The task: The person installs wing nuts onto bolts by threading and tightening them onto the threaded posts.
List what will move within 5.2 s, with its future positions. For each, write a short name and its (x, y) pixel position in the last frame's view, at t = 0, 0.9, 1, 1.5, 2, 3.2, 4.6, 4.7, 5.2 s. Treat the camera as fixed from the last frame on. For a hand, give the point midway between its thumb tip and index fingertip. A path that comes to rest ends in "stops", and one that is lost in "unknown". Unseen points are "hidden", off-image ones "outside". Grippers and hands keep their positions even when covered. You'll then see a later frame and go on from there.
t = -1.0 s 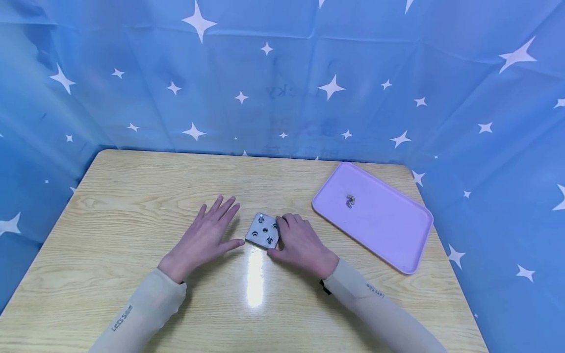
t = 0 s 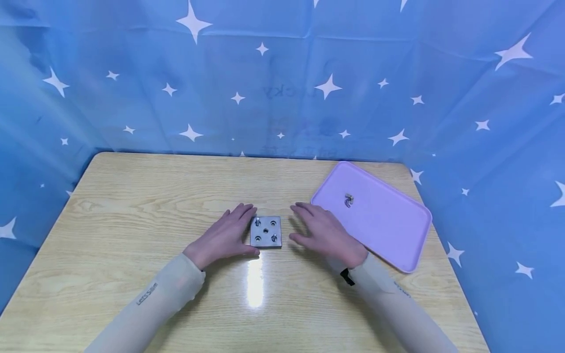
metal wing nut: (348, 203) (348, 202) (348, 202) (347, 203) (346, 203) (308, 218) (276, 235) (276, 235) (280, 233)
right hand: (297, 221) (357, 200) (354, 200) (352, 202) (353, 204) (312, 218) (283, 238) stops

